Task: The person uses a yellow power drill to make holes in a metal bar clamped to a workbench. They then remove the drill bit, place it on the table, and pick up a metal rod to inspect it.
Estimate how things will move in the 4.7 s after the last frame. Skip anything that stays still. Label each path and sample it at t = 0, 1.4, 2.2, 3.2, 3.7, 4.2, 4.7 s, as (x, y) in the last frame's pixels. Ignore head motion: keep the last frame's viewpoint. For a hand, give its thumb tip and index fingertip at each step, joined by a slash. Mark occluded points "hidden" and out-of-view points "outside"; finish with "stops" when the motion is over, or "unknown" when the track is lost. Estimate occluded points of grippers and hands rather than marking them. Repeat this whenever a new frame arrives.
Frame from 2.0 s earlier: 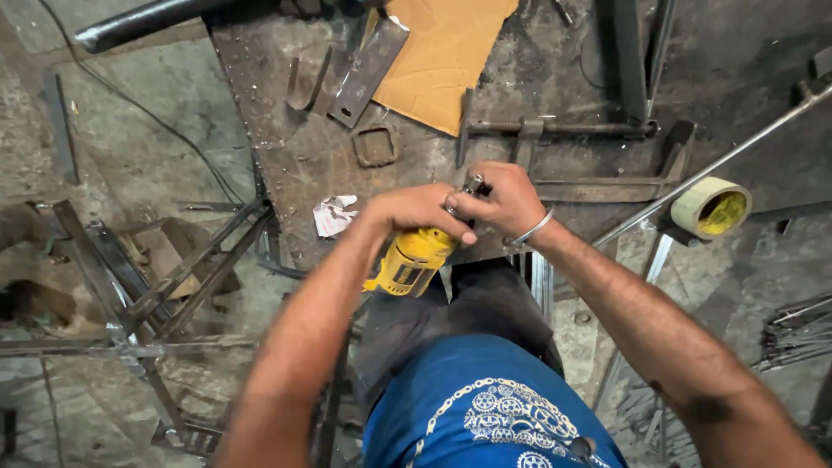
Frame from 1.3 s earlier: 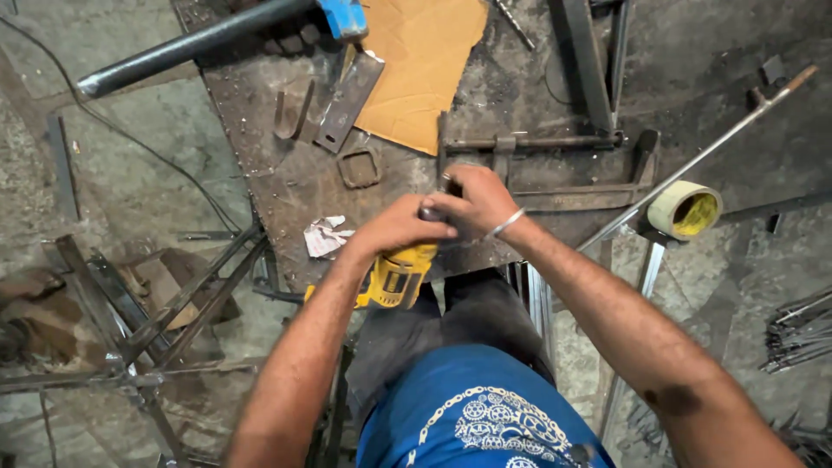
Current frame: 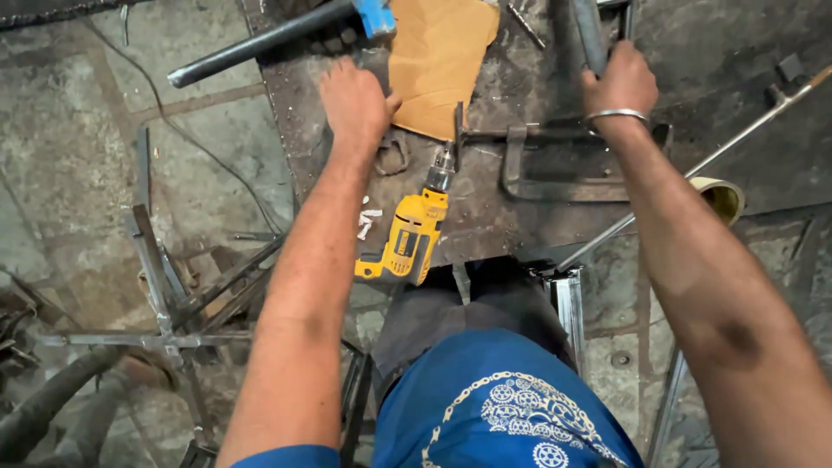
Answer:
yellow corded power drill: (415, 234) (415, 234) (415, 234) (415, 234) (415, 234) (415, 234) (397, 254)
short flat metal plate: hidden (460, 146) (474, 167) (474, 179) (506, 192) (486, 125) (509, 92)
long dark metal bar: (591, 39) (521, 163) (804, 161) (551, 196) (789, 254) (586, 128) (542, 16)
left hand: (396, 97)/(364, 82) (468, 163)/(462, 157) (458, 181)/(467, 155) (479, 180)/(482, 165) (487, 207)/(505, 184) (495, 154)/(484, 144) (427, 246)/(411, 200)
right hand: (586, 72)/(611, 58) (528, 217)/(547, 194) (650, 183)/(659, 184) (546, 245)/(570, 229) (596, 255)/(626, 232) (586, 168)/(610, 165) (539, 244)/(551, 215)

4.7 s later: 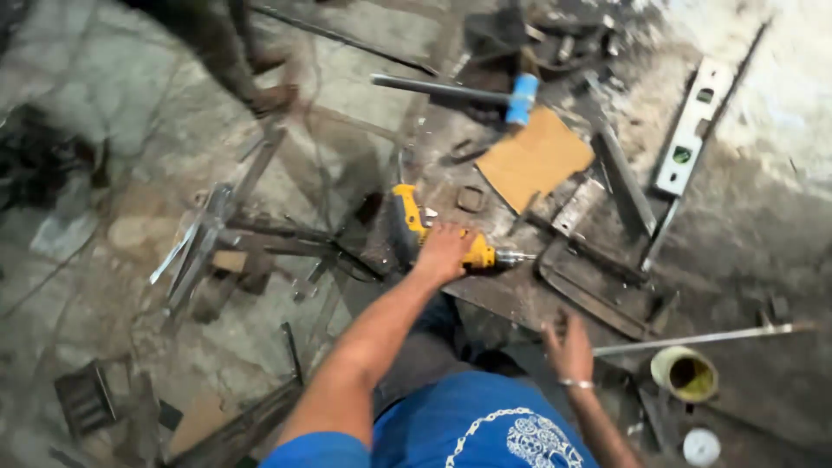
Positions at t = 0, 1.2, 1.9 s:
yellow corded power drill: (452, 246) outside outside
left hand: (463, 272)/(474, 230) outside outside
right hand: (543, 327)/(562, 312) (385, 348)/(391, 338) (370, 432)/(377, 420)

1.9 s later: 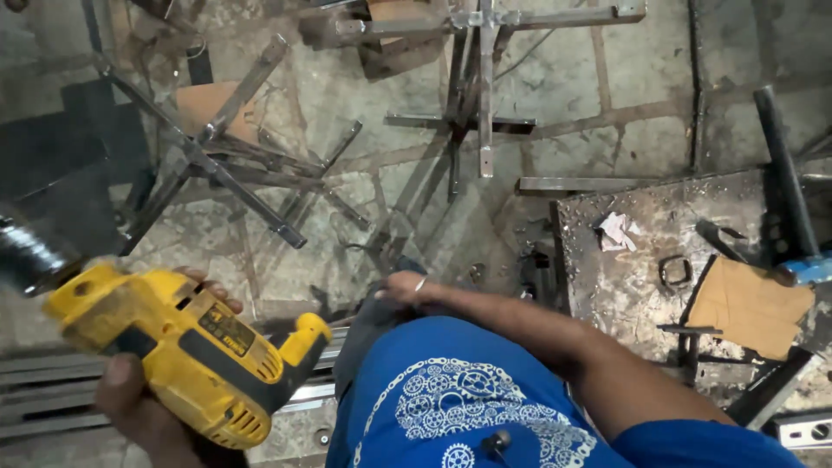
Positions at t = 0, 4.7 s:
right hand: (383, 293)/(390, 288) outside

